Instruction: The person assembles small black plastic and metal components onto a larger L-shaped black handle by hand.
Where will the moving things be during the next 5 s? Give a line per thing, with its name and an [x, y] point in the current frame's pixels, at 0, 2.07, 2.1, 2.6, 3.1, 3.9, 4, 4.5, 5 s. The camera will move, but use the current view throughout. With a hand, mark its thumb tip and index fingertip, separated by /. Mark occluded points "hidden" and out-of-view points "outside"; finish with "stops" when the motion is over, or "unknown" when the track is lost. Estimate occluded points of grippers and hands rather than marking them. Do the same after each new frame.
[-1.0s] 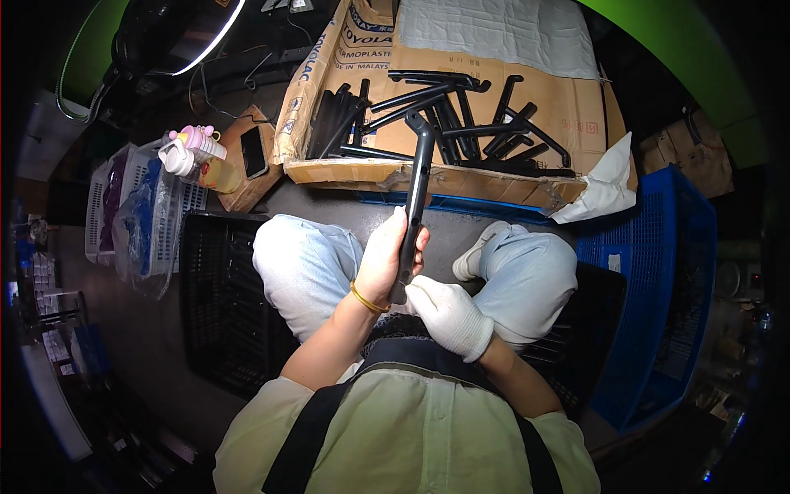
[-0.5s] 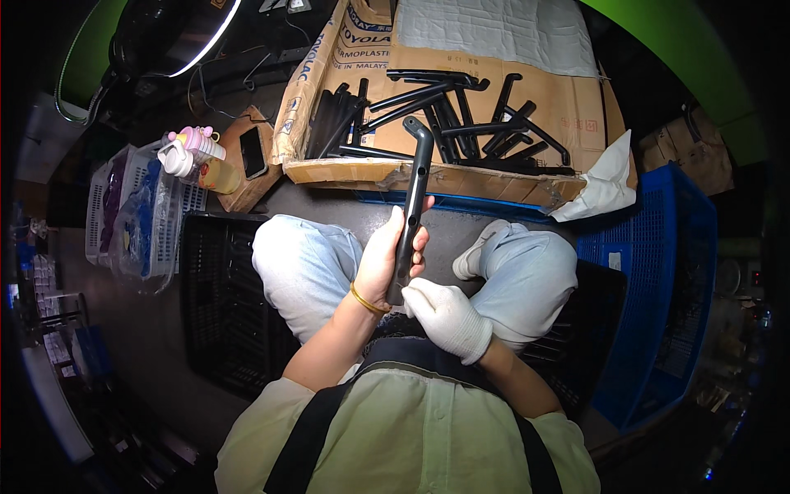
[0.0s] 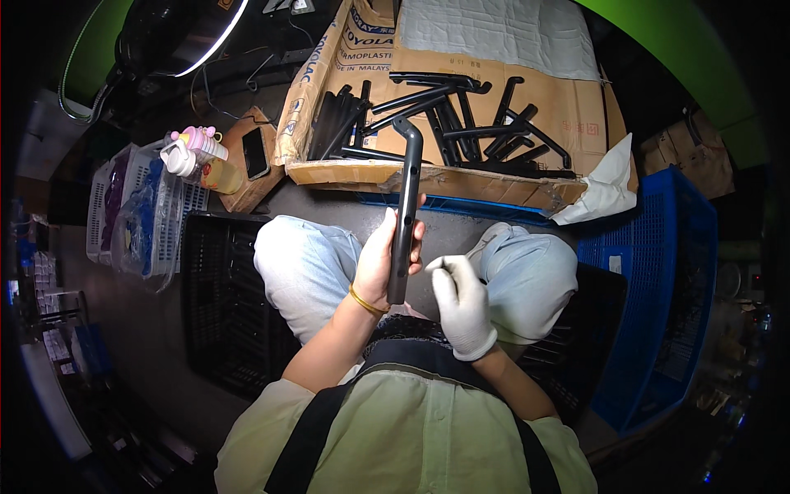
black L-shaped plastic handle: [407, 210] [521, 238] [523, 239] [508, 244] [542, 233] [454, 242] [452, 248] [432, 261] [432, 265]
small black trimming tool: [444, 269] [541, 252] [544, 251] [532, 251] [563, 248] [467, 247] [467, 252] [439, 268] [438, 271]
left hand: [389, 207]/[421, 200] [429, 229]/[478, 243] [425, 225]/[479, 241] [451, 259]/[462, 274] [423, 228]/[482, 242] [452, 250]/[464, 235] [447, 253]/[461, 242] [428, 265]/[441, 247] [427, 273]/[440, 254]
right hand: [433, 274]/[432, 267] [588, 194]/[570, 201] [593, 196]/[575, 202] [566, 189]/[553, 196] [615, 194]/[599, 199] [464, 251]/[456, 253] [472, 255]/[461, 260] [441, 285]/[438, 284] [441, 283]/[433, 287]

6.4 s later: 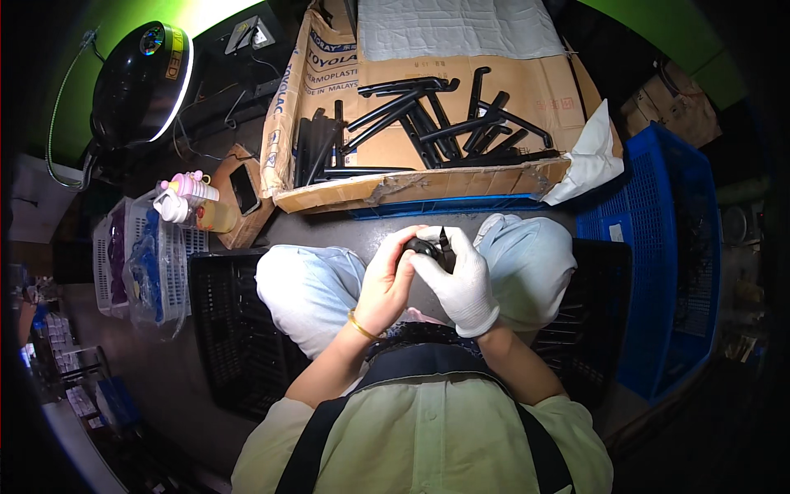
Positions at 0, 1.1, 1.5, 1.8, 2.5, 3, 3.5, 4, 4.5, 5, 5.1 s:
black L-shaped plastic handle: [422, 248] [380, 266] [378, 267] [372, 263] [365, 284] [247, 277] [276, 331] hidden hidden hidden hidden
black L-shaped plastic handle: [383, 123] [383, 123] [383, 123] [383, 123] [383, 123] [383, 123] [383, 123] [383, 123] [392, 132] [400, 166] [392, 169]
small black trimming tool: [444, 245] [389, 285] [442, 250] [383, 256] [414, 328] [410, 298] [423, 285] [444, 222] [444, 209] [444, 194] [444, 204]
left hand: [412, 255]/[417, 232] [380, 289]/[380, 283] [351, 298]/[367, 293] [353, 277]/[369, 277] [289, 237]/[332, 232] [236, 272]/[248, 257] [288, 339]/[273, 342] [284, 152]/[284, 139] [369, 158]/[368, 140] [381, 159]/[391, 154] [381, 162]/[394, 152]
right hand: [423, 252]/[425, 234] [395, 302]/[392, 299] [437, 255]/[436, 268] [373, 265]/[375, 261] [395, 337]/[409, 328] [401, 305]/[403, 304] [412, 290]/[416, 292] [445, 231]/[451, 230] [432, 220]/[437, 220] [428, 209]/[439, 189] [423, 220]/[434, 202]

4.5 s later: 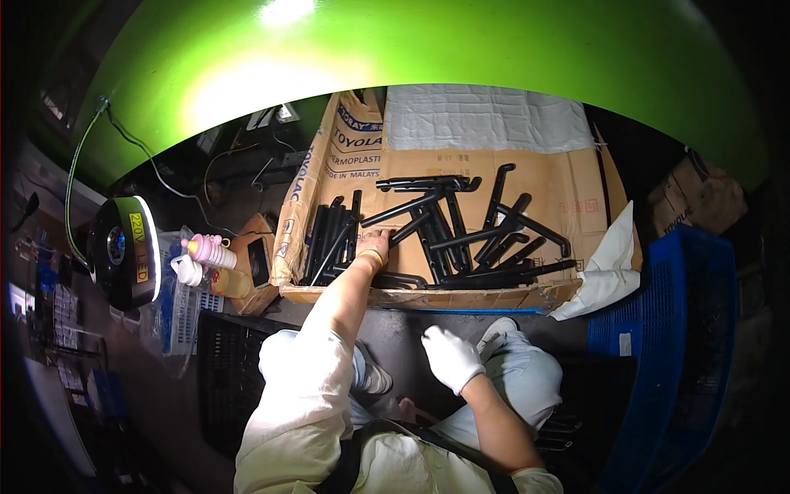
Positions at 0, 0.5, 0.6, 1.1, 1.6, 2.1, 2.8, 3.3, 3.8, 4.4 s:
black L-shaped plastic handle: [407, 230] [396, 291] [383, 298] [366, 334] [374, 350] [375, 355] [368, 353] [372, 358] [378, 357] [379, 357]
small black trimming tool: [440, 329] [437, 320] [434, 332] [397, 393] [375, 406] [377, 407] [392, 407] [378, 433] [376, 451] [389, 442]
left hand: [382, 253]/[383, 234] [380, 278]/[390, 274] [376, 288]/[387, 282] [356, 344]/[388, 329] [356, 359]/[391, 347] [362, 370]/[389, 355] [359, 363]/[383, 345] [362, 364]/[393, 349] [373, 366]/[402, 353] [371, 362]/[396, 348]
right hand: [426, 339]/[431, 337] [419, 334]/[434, 313] [412, 345]/[426, 327] [401, 398]/[394, 399] [375, 416]/[376, 415] [375, 413]/[376, 420] [368, 416]/[384, 402] [356, 424]/[372, 390] [356, 443]/[362, 442] [367, 434]/[375, 435]

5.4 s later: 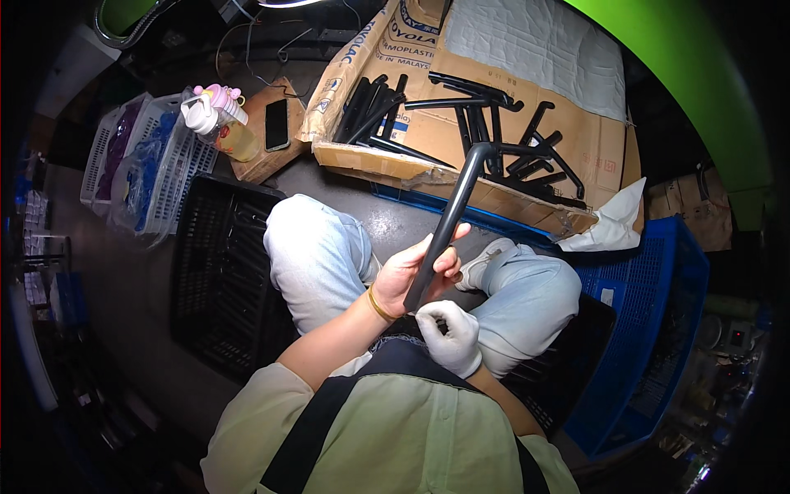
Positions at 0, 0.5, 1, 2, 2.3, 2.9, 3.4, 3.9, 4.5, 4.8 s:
black L-shaped plastic handle: [448, 222] [446, 229] [453, 218] [481, 220] [483, 216] [485, 222] [628, 366] hidden hidden hidden
small black trimming tool: [442, 326] [456, 311] [455, 298] [491, 303] [490, 304] hidden hidden [583, 218] [509, 195] [485, 198]
left hand: [434, 234]/[467, 226] [432, 237]/[461, 228] [439, 229]/[464, 218] [477, 219]/[491, 213] [478, 217]/[494, 209] [480, 227]/[489, 218] [473, 241]/[485, 244] [462, 194]/[468, 193] [419, 117]/[418, 97] [435, 120]/[427, 111]
right hand: [416, 315]/[423, 313] [435, 299]/[456, 262] [437, 292]/[441, 291] [469, 294]/[478, 293] [468, 296]/[478, 294] [460, 296]/[458, 296] [659, 367]/[653, 349] [584, 209]/[567, 201] [503, 193]/[509, 193] [484, 200]/[489, 204]

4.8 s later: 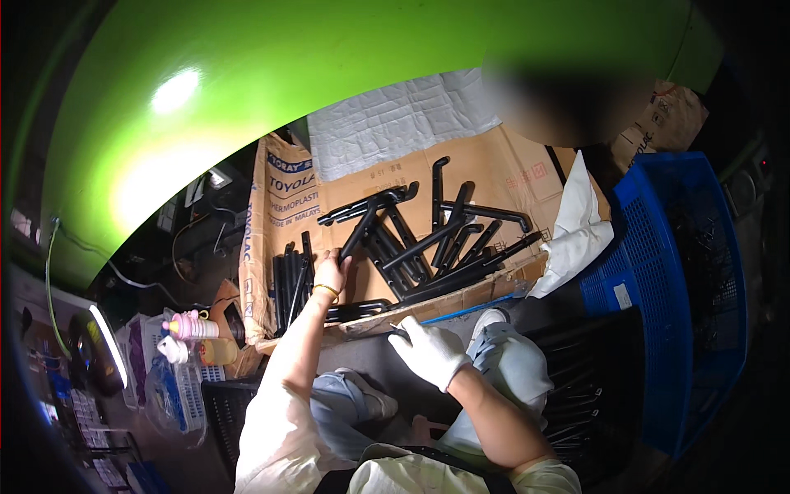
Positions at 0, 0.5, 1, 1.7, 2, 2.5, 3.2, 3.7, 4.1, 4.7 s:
black L-shaped plastic handle: [357, 233] [306, 283] [322, 265] [338, 263] [339, 266] [344, 265] [340, 268] [329, 269] [329, 269] [343, 271]
small black trimming tool: [399, 331] [375, 338] [342, 272] [357, 338] [358, 338] [362, 337] [361, 335] [374, 330] [370, 321] [362, 335]
left hand: [349, 259]/[340, 252] [302, 305]/[314, 302] [308, 289]/[327, 279] [315, 294]/[339, 267] [319, 297]/[340, 269] [327, 298]/[343, 269] [326, 298]/[340, 270] [324, 295]/[330, 267] [317, 293]/[338, 275] [334, 312]/[342, 278]
right hand: [395, 337]/[409, 331] [372, 346]/[388, 339] [358, 287]/[354, 289] [358, 349]/[360, 347] [359, 350]/[359, 346] [363, 348]/[362, 345] [362, 345]/[364, 344] [357, 334]/[368, 325] [365, 332]/[369, 333] [362, 342]/[370, 344]

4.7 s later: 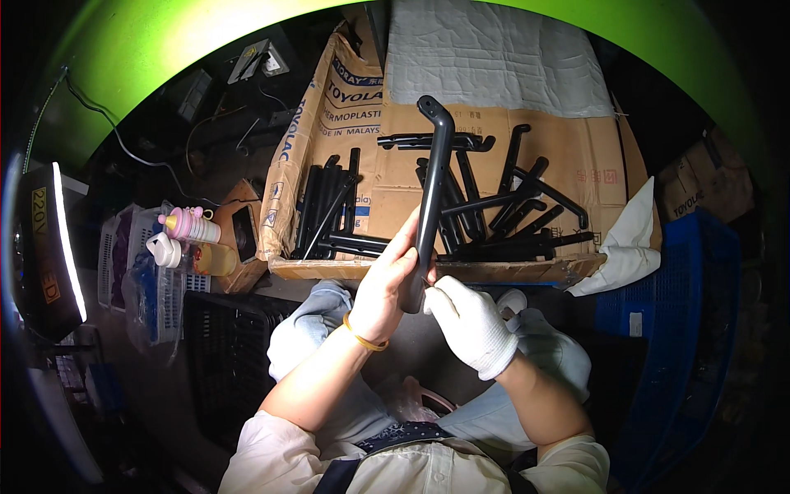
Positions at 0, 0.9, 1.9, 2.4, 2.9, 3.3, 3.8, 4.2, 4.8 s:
black L-shaped plastic handle: [431, 204] [444, 205] [455, 292] [425, 280] [427, 280] [424, 270] [422, 258] [423, 284] [437, 270]
small black trimming tool: [428, 285] [434, 284] [502, 243] [441, 274] [439, 280] [431, 276] [452, 258] [457, 287] [442, 307]
left hand: [416, 250]/[422, 211] [430, 256]/[430, 213] [455, 296]/[467, 258] [426, 280]/[436, 250] [428, 283]/[437, 261] [425, 282]/[430, 257] [409, 259]/[425, 235] [404, 275]/[432, 265] [425, 316]/[421, 293]
right hand: [430, 294]/[434, 298] [434, 296]/[432, 304] [473, 249]/[471, 249] [449, 285]/[446, 282] [446, 290]/[443, 291] [441, 286]/[438, 294] [434, 261]/[443, 245] [439, 293]/[444, 275] [445, 328]/[440, 319]

